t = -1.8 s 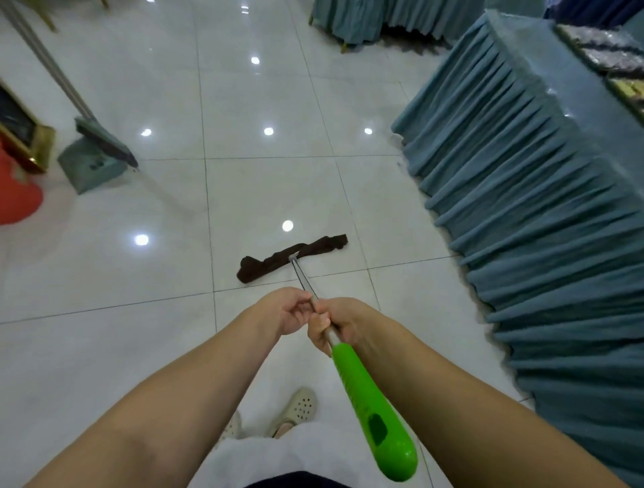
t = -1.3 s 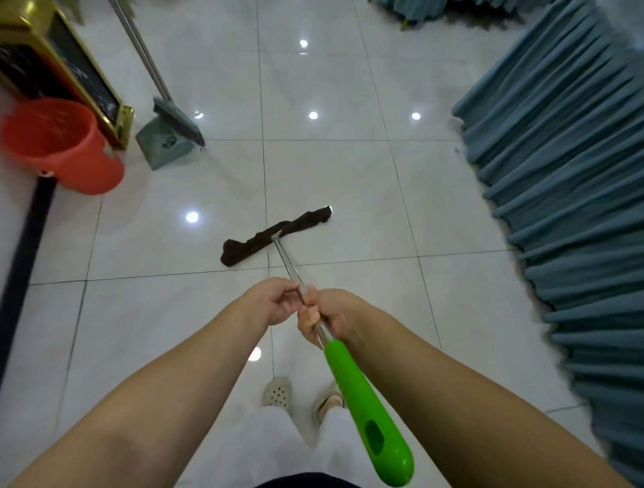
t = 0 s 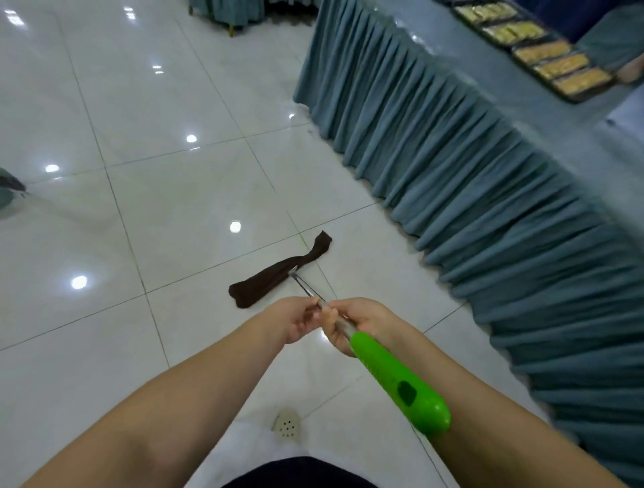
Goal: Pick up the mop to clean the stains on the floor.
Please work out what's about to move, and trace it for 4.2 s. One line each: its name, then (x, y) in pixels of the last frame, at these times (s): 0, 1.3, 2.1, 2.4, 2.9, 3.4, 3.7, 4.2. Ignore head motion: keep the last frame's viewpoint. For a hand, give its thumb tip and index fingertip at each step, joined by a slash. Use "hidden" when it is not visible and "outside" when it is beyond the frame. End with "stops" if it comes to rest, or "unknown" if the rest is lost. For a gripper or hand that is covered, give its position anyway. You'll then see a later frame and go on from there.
green-handled flat mop with brown cloth: (322, 303) (342, 245) (66, 285) outside outside outside outside hidden
left hand: (315, 310)/(322, 312) (343, 254)/(329, 267) (99, 309)/(96, 309) outside outside outside outside unknown
right hand: (322, 307)/(319, 307) (342, 200)/(350, 225) outside outside unknown

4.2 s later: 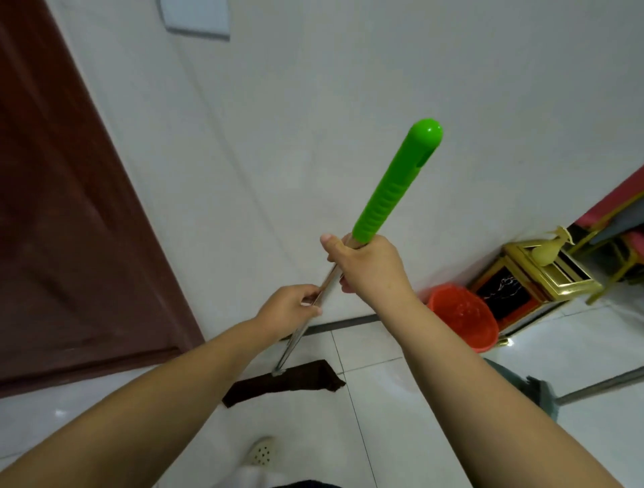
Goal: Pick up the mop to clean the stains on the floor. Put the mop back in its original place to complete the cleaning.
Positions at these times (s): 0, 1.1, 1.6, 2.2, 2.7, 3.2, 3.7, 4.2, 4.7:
green-handled flat mop with brown cloth: (328, 286) (259, 208) (256, 218) (257, 223) stops
left hand: (320, 311)/(327, 298) (264, 226)/(267, 234) (263, 228)/(255, 224) (277, 260)/(272, 258) (377, 341)/(380, 337) outside outside outside outside
right hand: (322, 233)/(333, 262) (253, 185)/(259, 188) (266, 186)/(269, 191) (306, 249)/(300, 258) (408, 358)/(401, 362) outside outside outside outside

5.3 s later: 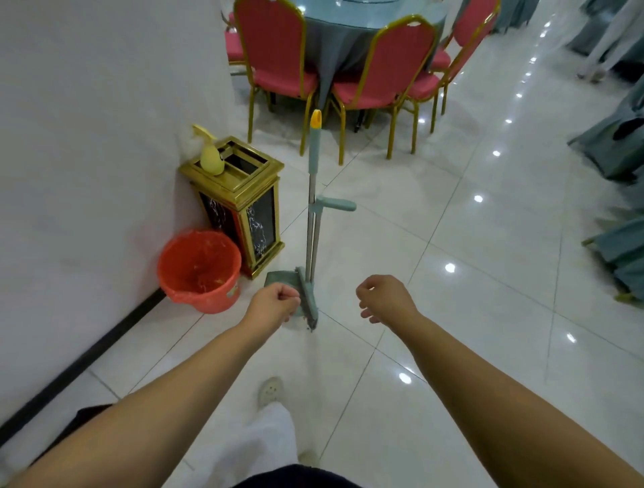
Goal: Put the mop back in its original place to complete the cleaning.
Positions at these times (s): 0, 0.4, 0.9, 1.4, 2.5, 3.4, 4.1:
grey-green broom and dustpan set: (313, 236) (313, 236) (314, 232) (310, 240) (273, 266) (138, 309) (96, 289)
left hand: (296, 302)/(298, 298) (303, 198)/(301, 194) (313, 159)/(306, 150) (322, 149)/(319, 143) (253, 186)/(249, 174) (16, 245)/outside outside
right hand: (363, 292)/(357, 297) (354, 213)/(348, 217) (352, 190)/(347, 190) (349, 199)/(348, 201) (289, 233)/(296, 230) (115, 270)/(133, 268) (63, 230)/(72, 229)

